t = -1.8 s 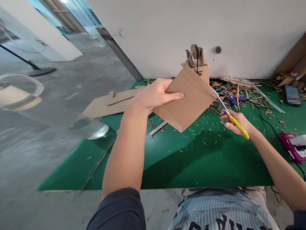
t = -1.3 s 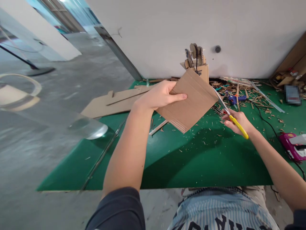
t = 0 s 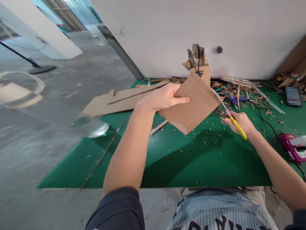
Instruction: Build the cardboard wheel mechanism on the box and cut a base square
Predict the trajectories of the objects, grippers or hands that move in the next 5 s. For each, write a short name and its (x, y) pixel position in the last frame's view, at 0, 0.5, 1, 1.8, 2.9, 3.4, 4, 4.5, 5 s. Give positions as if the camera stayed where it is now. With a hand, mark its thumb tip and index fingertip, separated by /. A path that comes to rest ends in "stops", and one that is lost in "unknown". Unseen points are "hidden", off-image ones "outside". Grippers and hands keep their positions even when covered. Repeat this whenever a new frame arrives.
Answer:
square cardboard piece: (190, 103) (191, 105) (193, 107) (190, 99) (187, 99) (186, 96) (187, 100) (185, 95) (188, 97)
left hand: (193, 101)/(194, 95) (194, 103)/(194, 100) (195, 104)/(193, 102) (192, 97)/(191, 93) (188, 98)/(187, 92) (188, 96)/(186, 91) (189, 98)/(187, 95) (187, 95)/(184, 90) (188, 97)/(186, 92)
right hand: (223, 118)/(227, 121) (222, 119)/(227, 119) (220, 123)/(225, 118) (224, 117)/(225, 116) (222, 121)/(224, 113) stops

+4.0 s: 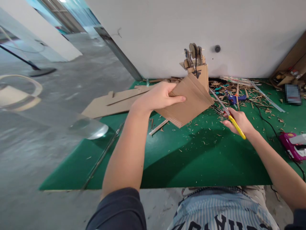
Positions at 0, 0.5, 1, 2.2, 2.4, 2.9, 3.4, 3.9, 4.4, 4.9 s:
square cardboard piece: (185, 100) (183, 95) (186, 97) (188, 100) (188, 101) (190, 103) (190, 104) (192, 105) (194, 108) (195, 109)
left hand: (187, 98)/(185, 95) (184, 96)/(182, 90) (186, 97)/(184, 92) (189, 99)/(188, 93) (191, 100)/(191, 93) (193, 101)/(193, 94) (194, 102)/(194, 97) (196, 105)/(196, 99) (198, 106)/(199, 102) (198, 107)/(199, 104)

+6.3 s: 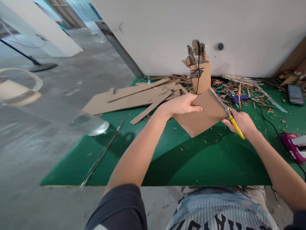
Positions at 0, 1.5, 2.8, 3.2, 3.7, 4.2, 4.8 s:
square cardboard piece: (201, 113) hidden (201, 80) (204, 84) (219, 93) (216, 90) (204, 75)
scissors with yellow and red handles: (229, 113) (233, 111) (239, 106) (239, 105) (250, 101) (251, 101) (238, 105)
right hand: (223, 121)/(229, 115) (227, 112)/(231, 117) (232, 108)/(228, 108) (236, 105)/(226, 110) (236, 104)/(238, 106) (243, 102)/(235, 105) (229, 113)/(228, 113)

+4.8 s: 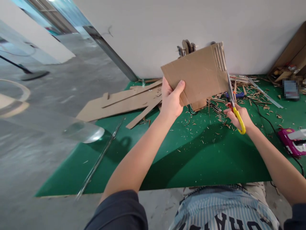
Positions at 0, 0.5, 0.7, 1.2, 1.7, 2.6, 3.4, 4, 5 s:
square cardboard piece: (196, 75) (199, 77) (196, 77) (198, 77) (201, 80) (201, 79) (204, 81) (209, 89) (213, 95)
scissors with yellow and red handles: (233, 103) (234, 104) (233, 104) (233, 104) (234, 104) (233, 104) (235, 105) (237, 108) (241, 101)
left hand: (185, 80)/(177, 70) (186, 81)/(178, 71) (186, 82)/(176, 71) (188, 81)/(179, 72) (190, 83)/(179, 71) (190, 85)/(181, 75) (192, 86)/(184, 79) (199, 90)/(190, 78) (203, 95)/(196, 88)
right hand: (225, 112)/(224, 112) (226, 109)/(226, 111) (226, 108)/(229, 112) (226, 109)/(228, 113) (228, 107)/(229, 112) (225, 111)/(226, 113) (225, 107)/(228, 110) (223, 107)/(230, 111) (233, 110)/(233, 108)

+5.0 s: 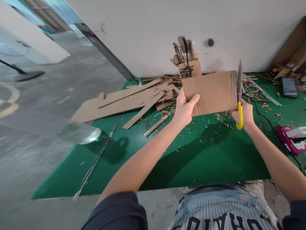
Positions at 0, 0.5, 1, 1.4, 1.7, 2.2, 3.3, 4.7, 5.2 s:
square cardboard piece: (210, 93) (201, 103) (211, 122) (217, 125) (214, 126) (193, 136) stops
scissors with yellow and red handles: (239, 100) (248, 104) (254, 106) (254, 108) stops
tall cardboard box with wheel mechanism: (189, 66) (189, 66) (189, 66) (189, 66) (189, 66) (192, 79) (179, 54) (162, 47) (154, 53)
left hand: (200, 93)/(194, 86) (186, 105)/(185, 99) (199, 128)/(194, 129) (198, 119)/(193, 120) (195, 109)/(186, 95) (193, 100)/(188, 88) (186, 70)/(175, 58) (169, 63)/(167, 57) unknown

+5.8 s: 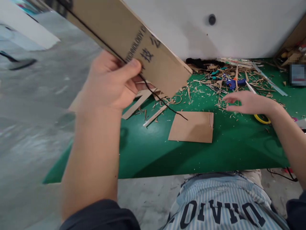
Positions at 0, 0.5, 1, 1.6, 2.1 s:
tall cardboard box with wheel mechanism: (120, 32) (199, 44) (188, 58) (177, 45) (154, 33)
left hand: (154, 66)/(147, 53) (201, 91)/(202, 82) (193, 91)/(193, 84) (188, 77)/(184, 70) (178, 63)/(167, 58)
right hand: (226, 105)/(224, 96) (243, 77)/(250, 54) (220, 110)/(212, 108) (229, 85)/(223, 85) unknown

